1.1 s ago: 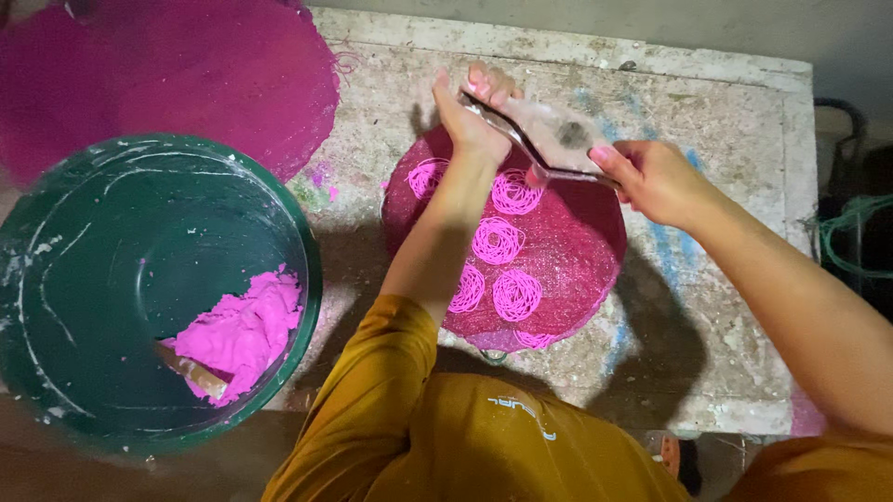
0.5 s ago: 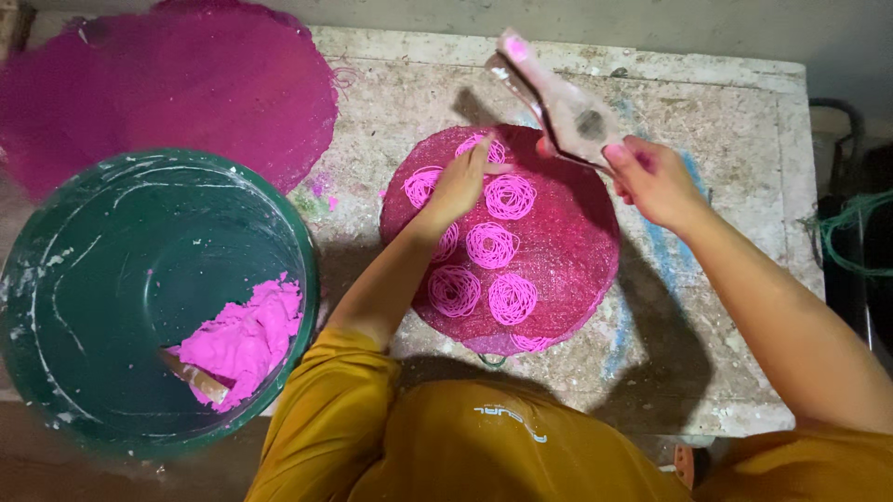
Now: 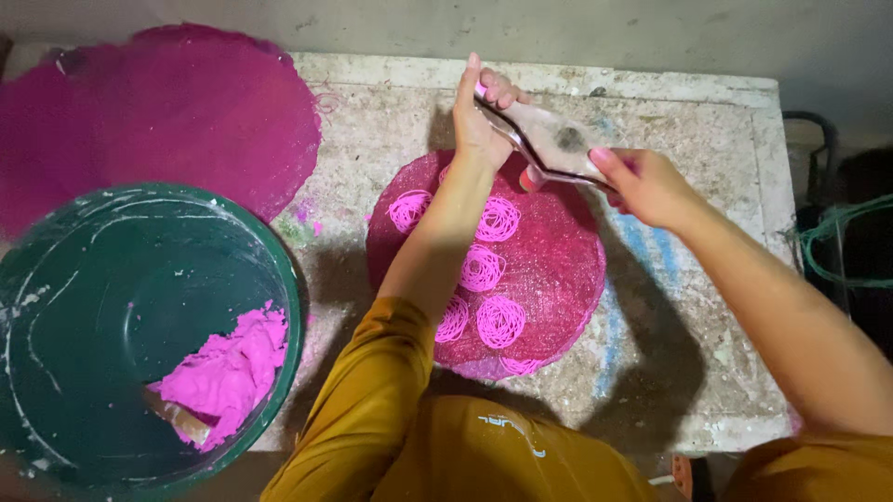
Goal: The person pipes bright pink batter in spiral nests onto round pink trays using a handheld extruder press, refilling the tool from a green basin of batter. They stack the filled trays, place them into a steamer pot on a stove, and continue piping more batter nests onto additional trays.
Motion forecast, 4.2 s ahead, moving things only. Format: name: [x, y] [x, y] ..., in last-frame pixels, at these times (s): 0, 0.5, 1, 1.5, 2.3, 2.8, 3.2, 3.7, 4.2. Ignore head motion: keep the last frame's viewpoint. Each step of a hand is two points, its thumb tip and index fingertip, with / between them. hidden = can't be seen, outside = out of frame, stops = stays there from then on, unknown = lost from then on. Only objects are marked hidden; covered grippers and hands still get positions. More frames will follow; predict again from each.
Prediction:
wooden extruder press barrel with handles: [539, 162] [537, 154] [550, 151] [574, 131] [326, 461] outside [112, 337] [12, 397] [15, 405]
wooden press plunger with handles: [562, 139] [558, 131] [571, 129] [603, 113] [373, 475] [275, 349] [123, 229] outside outside
left hand: [468, 59]/[481, 88] [476, 59]/[481, 86] [470, 72]/[501, 72] [526, 120]/[527, 121] outside [65, 418]/[108, 372] [158, 341]/[174, 335] [61, 375]/[30, 366] [48, 372]/outside
right hand: [593, 157]/[600, 191] [591, 147]/[602, 176] [604, 145]/[615, 177] [634, 138]/[634, 170] [423, 474]/[427, 389] [316, 317]/[297, 293] [94, 324]/outside [49, 344]/outside [45, 338]/outside

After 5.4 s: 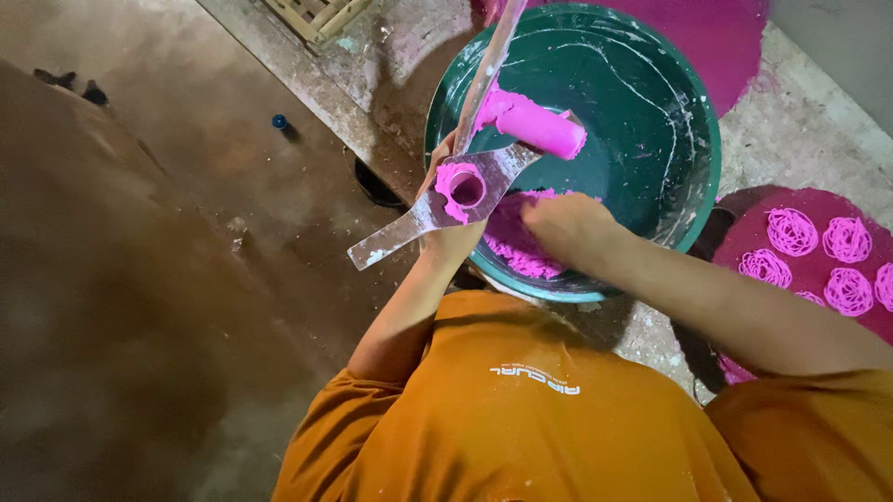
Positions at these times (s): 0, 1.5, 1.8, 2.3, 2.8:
wooden extruder press barrel with handles: [463, 190] [497, 127] [513, 133] [526, 170] [427, 131]
wooden press plunger with handles: [498, 103] [555, 34] [570, 16] [601, 110] [515, 9]
flat wooden spatula: hidden [541, 190] [563, 153] [553, 185] [556, 236]
left hand: [503, 176]/[470, 136] [521, 146]/[512, 83] [538, 140]/[521, 82] [537, 168]/[555, 111] [470, 169]/[473, 158]
right hand: [544, 227]/[541, 221] [595, 232]/[589, 193] [597, 205]/[594, 168] [585, 201]/[583, 188] [621, 203]/[632, 121]

